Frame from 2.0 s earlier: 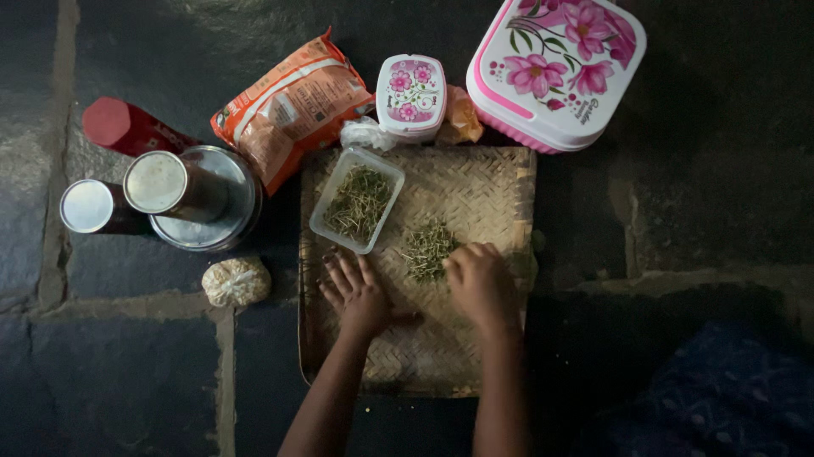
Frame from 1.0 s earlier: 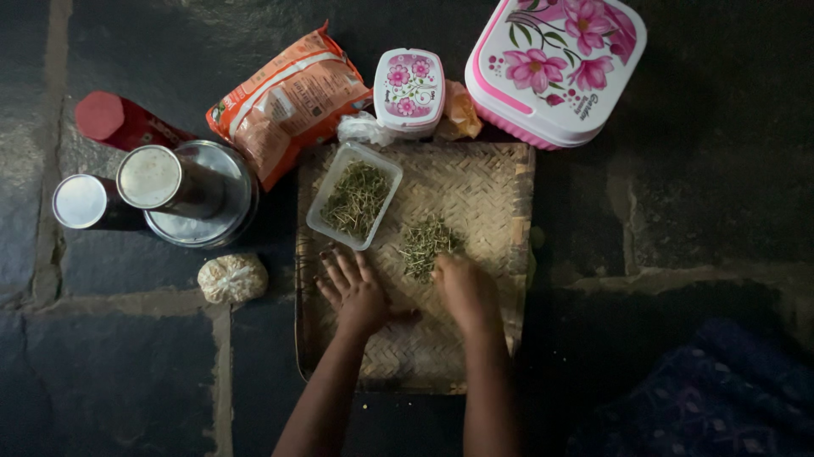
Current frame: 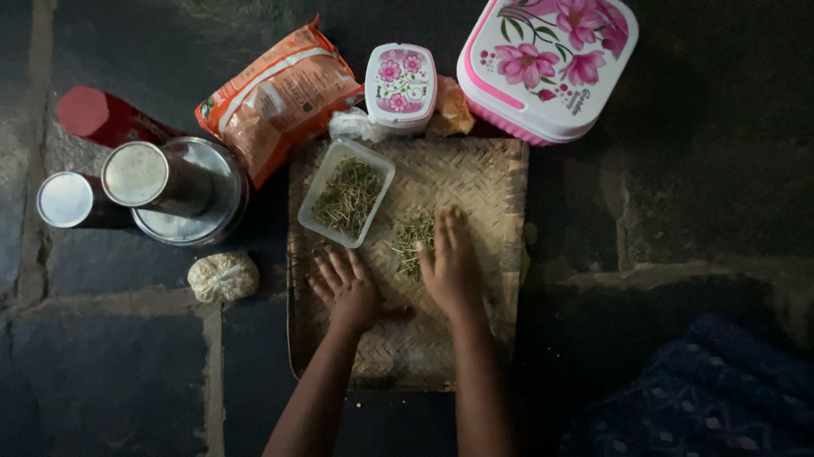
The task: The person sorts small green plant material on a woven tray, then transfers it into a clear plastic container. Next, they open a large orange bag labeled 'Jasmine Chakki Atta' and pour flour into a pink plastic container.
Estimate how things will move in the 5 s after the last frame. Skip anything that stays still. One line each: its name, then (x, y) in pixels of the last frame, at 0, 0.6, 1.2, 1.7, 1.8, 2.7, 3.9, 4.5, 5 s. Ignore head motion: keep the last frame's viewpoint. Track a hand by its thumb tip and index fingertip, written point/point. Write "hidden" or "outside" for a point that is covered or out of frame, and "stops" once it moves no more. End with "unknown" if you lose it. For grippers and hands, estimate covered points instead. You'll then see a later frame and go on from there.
pile of green plant stems: (415, 242) (413, 243) (412, 245) (412, 251) (410, 252) (410, 257) stops
right hand: (421, 239)/(443, 207) (436, 243)/(438, 210) (440, 228)/(426, 198) (432, 229)/(409, 215) (438, 230)/(410, 210) (436, 236)/(395, 220) (426, 265)/(420, 228) (425, 264)/(421, 259) (429, 259)/(426, 261)

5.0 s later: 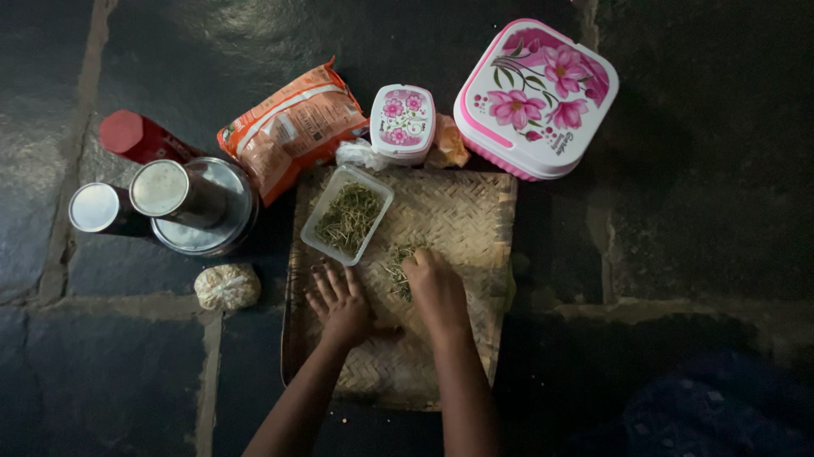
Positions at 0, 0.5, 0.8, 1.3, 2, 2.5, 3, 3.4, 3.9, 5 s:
pile of green plant stems: (404, 270) (406, 265) (407, 270) (423, 271) (423, 271) (411, 268) stops
left hand: (404, 329)/(339, 265) (401, 326)/(341, 267) (402, 329)/(340, 267) (377, 298)/(341, 255) (386, 305)/(348, 266) (402, 326)/(341, 266) (396, 322)/(342, 265) (374, 303)/(340, 258) (400, 325)/(342, 264) (399, 327)/(343, 267)
right hand: (421, 271)/(418, 272) (419, 268)/(414, 264) (421, 267)/(417, 260) (358, 238)/(357, 227) (339, 243)/(336, 234) (434, 279)/(433, 253) (429, 280)/(434, 253) (429, 279)/(436, 249) stops

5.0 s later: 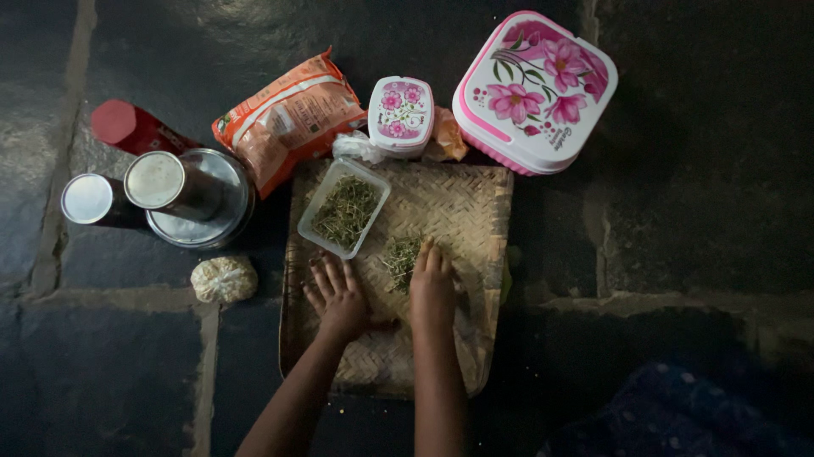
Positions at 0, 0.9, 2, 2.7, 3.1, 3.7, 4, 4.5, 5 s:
pile of green plant stems: (403, 260) (402, 260) (407, 260) (401, 260) (414, 265) (402, 265) (403, 258) (342, 217) (338, 215)
left hand: (396, 321)/(339, 262) (398, 323)/(338, 262) (396, 324)/(337, 262) (396, 319)/(338, 262) (383, 308)/(343, 266) (392, 320)/(336, 263) (393, 321)/(335, 262) (382, 302)/(338, 261) (386, 318)/(331, 259)
right hand: (428, 274)/(432, 239) (424, 278)/(429, 241) (430, 272)/(434, 257) (404, 258)/(400, 248) (337, 233)/(332, 219) (401, 276)/(393, 249) (395, 261)/(393, 252) (336, 212)/(334, 201) (380, 219)/(375, 206)

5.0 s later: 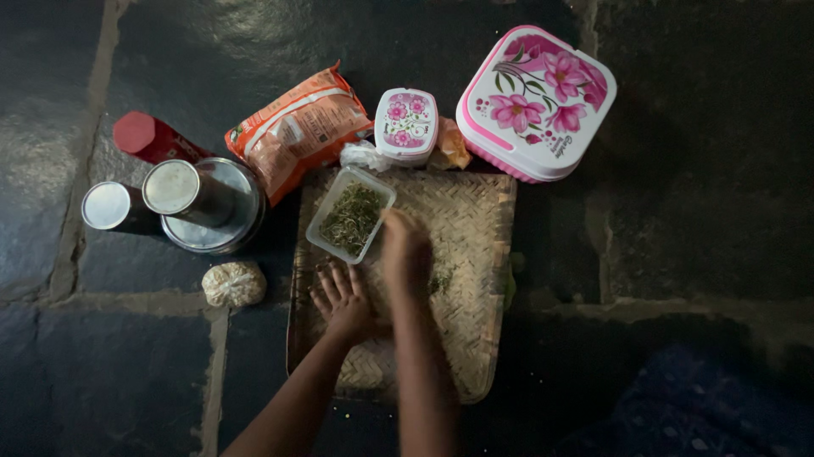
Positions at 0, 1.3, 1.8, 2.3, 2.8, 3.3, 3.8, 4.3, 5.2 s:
right hand: (394, 226)/(389, 213) (435, 277)/(435, 277) (385, 210)/(392, 220) (339, 219)/(341, 202) (382, 266)/(395, 247) (420, 264)/(430, 238) (443, 309)/(436, 295) (443, 291)/(445, 284) (407, 240)/(408, 226)

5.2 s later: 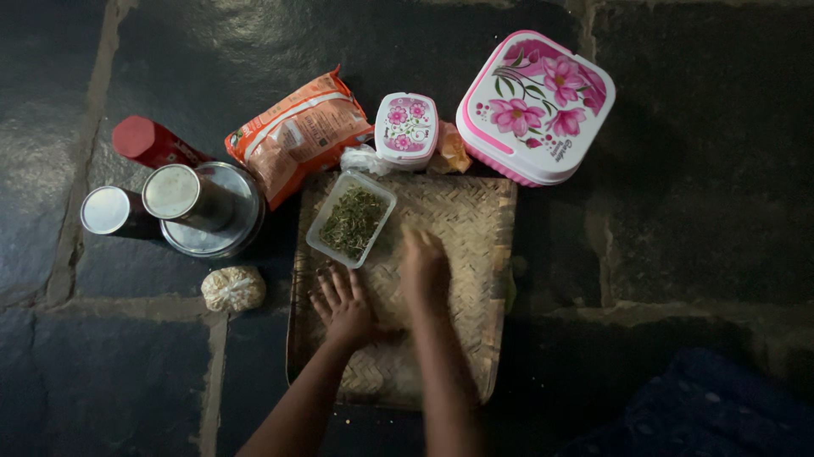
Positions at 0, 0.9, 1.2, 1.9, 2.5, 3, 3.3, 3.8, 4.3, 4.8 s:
clear plastic container: (351, 220) (351, 220) (357, 226) (380, 229) (378, 234) (380, 237) (382, 237) (381, 235) stops
clear plastic lid: hidden hidden hidden (325, 201) (365, 228) (380, 234) (382, 234) (381, 233) stops
pile of green plant stems: (352, 221) (352, 221) (357, 228) (381, 229) hidden hidden hidden hidden hidden hidden
left hand: (402, 331)/(345, 271) (310, 279)/(297, 259) (312, 239)/(311, 224) (305, 221)/(289, 214) (352, 248)/(327, 231) (348, 239)/(345, 231) (354, 245)/(355, 204) (352, 236)/(357, 203) (350, 236)/(353, 203) (330, 264)/(306, 238)
right hand: (408, 241)/(408, 227) (355, 230)/(358, 227) (375, 239)/(393, 233) (399, 240)/(413, 227) (388, 240)/(410, 230) (398, 246)/(413, 231) (401, 245)/(419, 219) (399, 244)/(417, 218) (395, 248)/(415, 220) (446, 280)/(456, 260)

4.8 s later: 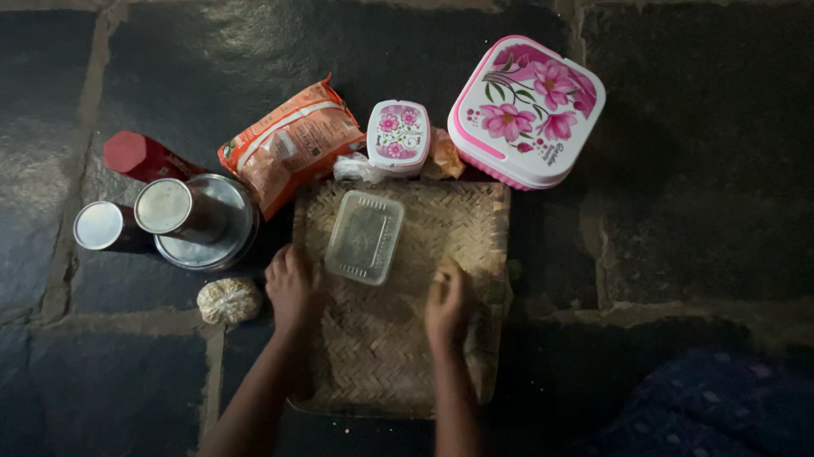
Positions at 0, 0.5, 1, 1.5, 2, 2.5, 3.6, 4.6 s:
woven bamboo tray: (398, 297) (400, 298) (397, 306) (382, 316) (384, 211) (352, 159) (265, 104) (236, 87)
clear plastic container: (365, 239) (365, 239) (364, 244) (337, 247) (332, 114) (306, 92) (209, 81) (181, 76)
clear plastic lid: (365, 237) (365, 237) (364, 243) (335, 245) (332, 112) (306, 87) (205, 74) (178, 70)
left hand: (321, 267)/(295, 242) (337, 287)/(297, 257) (303, 295)/(284, 281) (264, 311)/(243, 297) (225, 271)/(229, 233) (250, 258)/(249, 222) (305, 269)/(294, 220) (298, 193)/(316, 170)
right hand: (437, 278)/(446, 258) (474, 287)/(477, 277) (490, 309)/(514, 295) (498, 321)/(523, 303) (514, 227)/(542, 205) (467, 200)/(485, 181) (309, 158)/(363, 130) (264, 129)/(317, 100)

